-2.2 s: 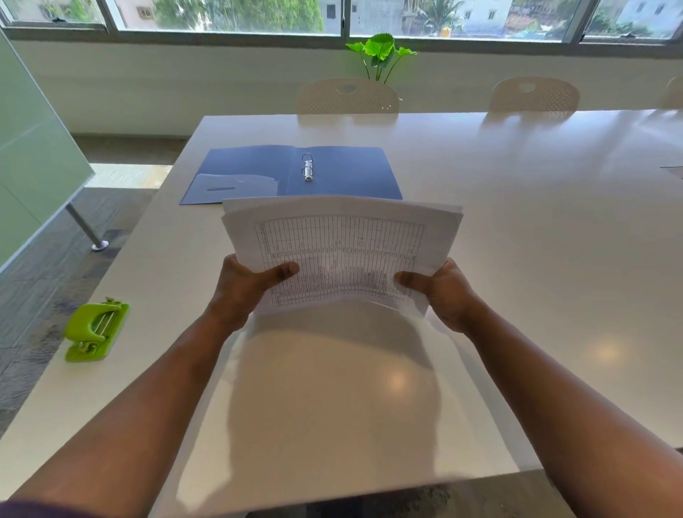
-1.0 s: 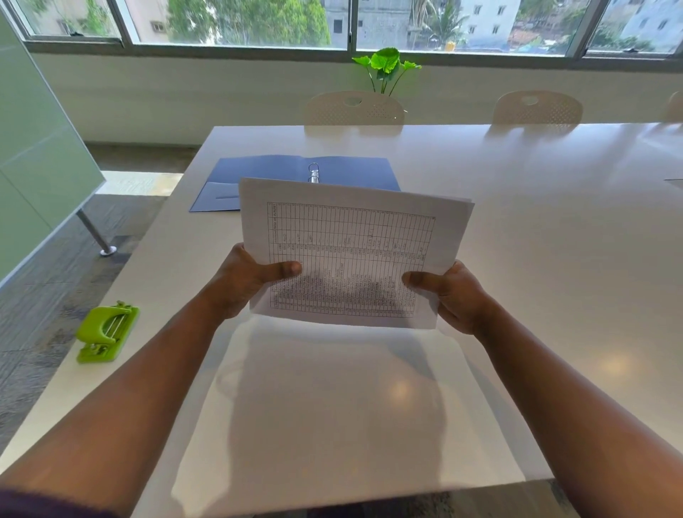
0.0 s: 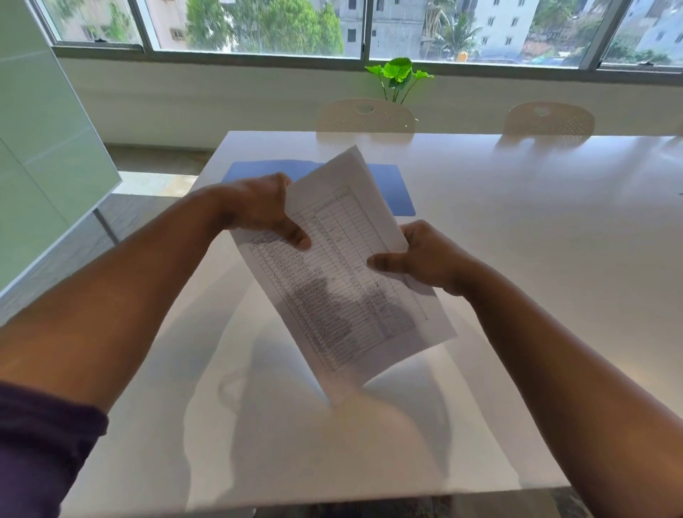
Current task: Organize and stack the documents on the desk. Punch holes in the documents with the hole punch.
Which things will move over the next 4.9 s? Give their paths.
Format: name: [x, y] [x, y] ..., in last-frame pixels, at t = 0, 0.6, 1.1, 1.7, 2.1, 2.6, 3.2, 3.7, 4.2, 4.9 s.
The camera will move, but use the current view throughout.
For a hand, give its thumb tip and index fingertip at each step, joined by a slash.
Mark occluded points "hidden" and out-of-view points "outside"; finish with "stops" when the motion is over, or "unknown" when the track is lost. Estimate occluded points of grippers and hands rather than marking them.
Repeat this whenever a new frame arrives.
stack of printed paper sheets: [341, 276] [366, 265] [355, 283] [346, 291] [314, 294] [237, 301] [258, 297] [386, 289] [400, 296] [379, 293]
green hole punch: [122, 322] [122, 322] [122, 322] [122, 322] [122, 322] [123, 323] [160, 318] [298, 296] [324, 298] [321, 298]
left hand: [308, 251]/[299, 216] [303, 239]/[286, 224] [304, 277]/[315, 274] [295, 289]/[301, 295] [227, 284]/[228, 287] [105, 300]/[100, 296] [158, 295]/[160, 302] [290, 277]/[292, 283] [316, 277]/[317, 286] [317, 278]/[315, 288]
right hand: [370, 263]/[368, 256] [399, 259]/[392, 247] [386, 273]/[380, 261] [374, 285]/[370, 280] [342, 286]/[340, 284] [267, 295]/[262, 293] [290, 289]/[286, 288] [412, 289]/[408, 282] [423, 294]/[418, 288] [402, 287]/[402, 281]

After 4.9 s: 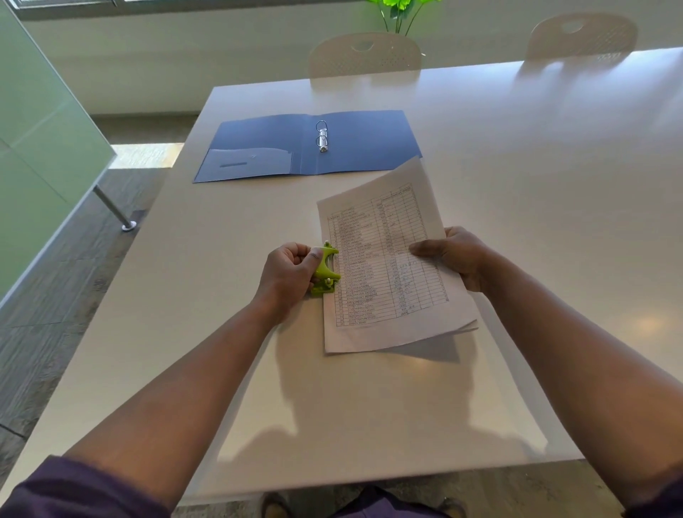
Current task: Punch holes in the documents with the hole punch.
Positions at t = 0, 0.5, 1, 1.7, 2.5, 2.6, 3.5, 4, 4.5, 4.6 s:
left hand: [319, 248]/[317, 259] [320, 249]/[318, 259] [322, 249]/[319, 258] [322, 250]/[318, 255] [320, 249]/[317, 256] [321, 248]/[318, 255] [327, 260]/[312, 265] [324, 266]/[306, 274] stops

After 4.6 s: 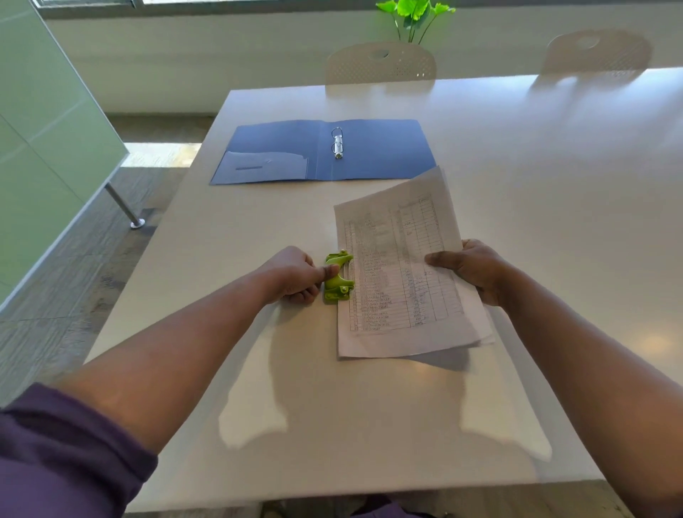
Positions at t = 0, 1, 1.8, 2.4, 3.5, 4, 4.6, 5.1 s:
stack of printed paper sheets: [403, 267] [409, 269] [529, 263] [578, 276] [563, 277] stops
left hand: [340, 268]/[323, 280] [343, 258]/[322, 285] [466, 253]/[471, 246] [524, 269]/[526, 266] [523, 268]/[503, 249] [523, 269]/[503, 250] [521, 260]/[501, 241] [385, 241]/[385, 232]
right hand: [428, 260]/[423, 252] [433, 264]/[432, 253] [562, 262]/[553, 253] [617, 265]/[611, 264] [594, 259]/[605, 229] [531, 263]/[537, 242] [535, 257]/[539, 232] [389, 280]/[398, 236]

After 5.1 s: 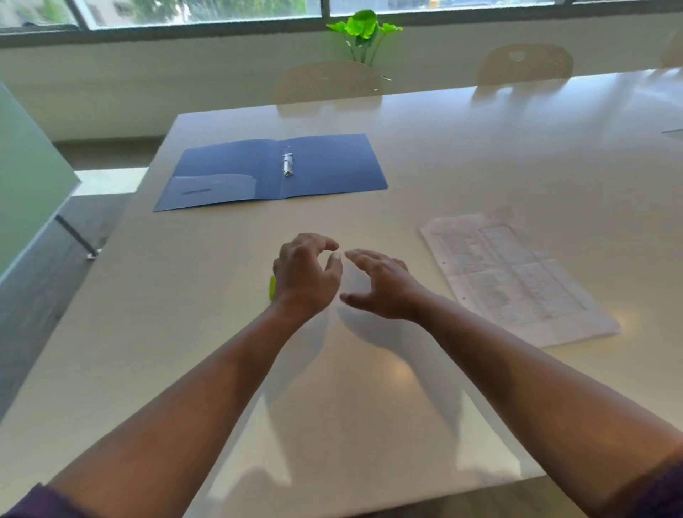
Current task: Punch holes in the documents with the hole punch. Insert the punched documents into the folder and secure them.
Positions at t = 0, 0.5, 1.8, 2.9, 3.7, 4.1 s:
green hole punch: [273, 287] [288, 297] [88, 331] [74, 334] stops
left hand: [328, 257]/[329, 248] [278, 280]/[278, 297] [56, 320]/[59, 342] [52, 318]/[38, 314] [267, 217]/[259, 200] [284, 203]/[269, 182]
right hand: [337, 295]/[345, 250] [291, 323]/[296, 264] [62, 363]/[94, 300] [87, 333]/[122, 282] [320, 204]/[332, 190] [302, 200]/[320, 177]

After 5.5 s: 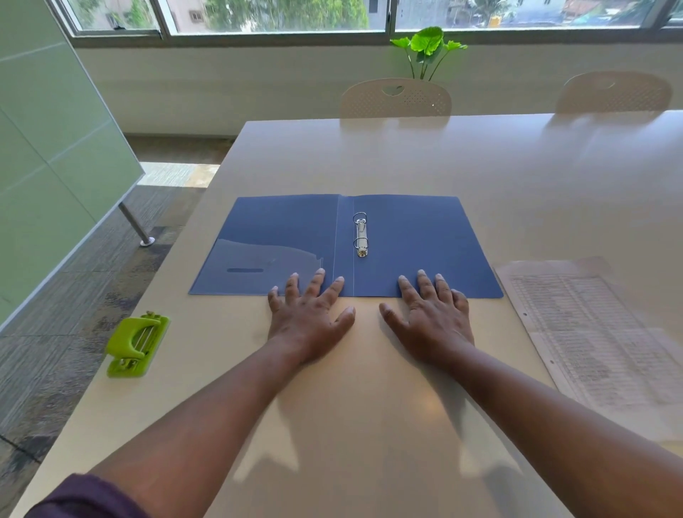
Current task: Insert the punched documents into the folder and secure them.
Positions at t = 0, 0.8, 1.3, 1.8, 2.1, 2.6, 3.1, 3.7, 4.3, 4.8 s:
blue ring binder: [346, 244] [349, 291] [357, 331] [352, 376] [352, 374] [348, 347] stops
left hand: [350, 307]/[338, 275] [359, 378]/[345, 338] [369, 368]/[349, 322] [378, 383]/[357, 322] [374, 380]/[356, 320] [370, 352]/[354, 301] [367, 345]/[352, 294] [368, 345]/[353, 295] [363, 348]/[355, 290] [365, 346]/[373, 312]
right hand: [386, 302]/[405, 274] [368, 303]/[372, 287] [379, 353]/[382, 334] [382, 403]/[382, 375] [379, 383]/[390, 352] [374, 349]/[389, 321] [372, 343]/[387, 316] [374, 342]/[388, 314] [379, 342]/[388, 315] [375, 345]/[379, 323]

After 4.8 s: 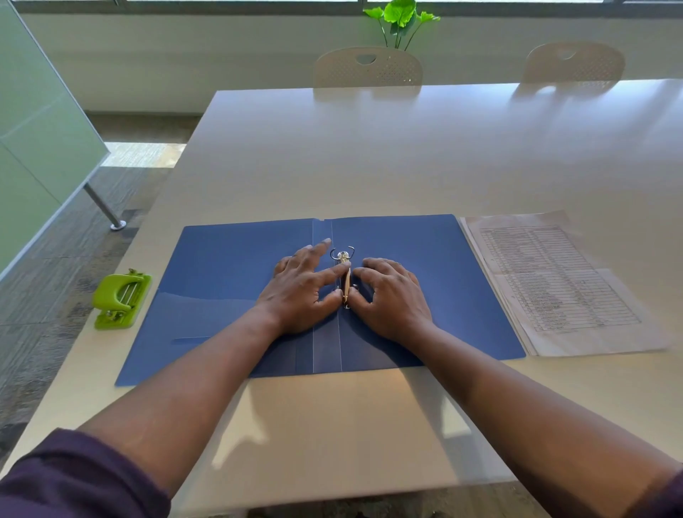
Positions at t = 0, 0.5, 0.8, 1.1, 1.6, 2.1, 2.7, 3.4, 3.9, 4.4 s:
stack of printed paper sheets: [553, 279] [553, 279] [553, 279] [553, 279] [553, 279] [552, 281] [557, 282] [561, 269] [555, 262] [568, 267]
left hand: [342, 290]/[348, 262] [355, 293]/[345, 286] [413, 278]/[396, 278] [503, 288]/[496, 265] [514, 298]/[498, 276] stops
right hand: [350, 289]/[354, 272] [365, 286]/[355, 279] [439, 264]/[434, 244] [528, 267]/[538, 252] [567, 279]/[610, 269] [598, 267]/[618, 277] [582, 260]/[620, 279] [589, 227]/[572, 250] [577, 229]/[570, 240] [632, 266]/[613, 261]

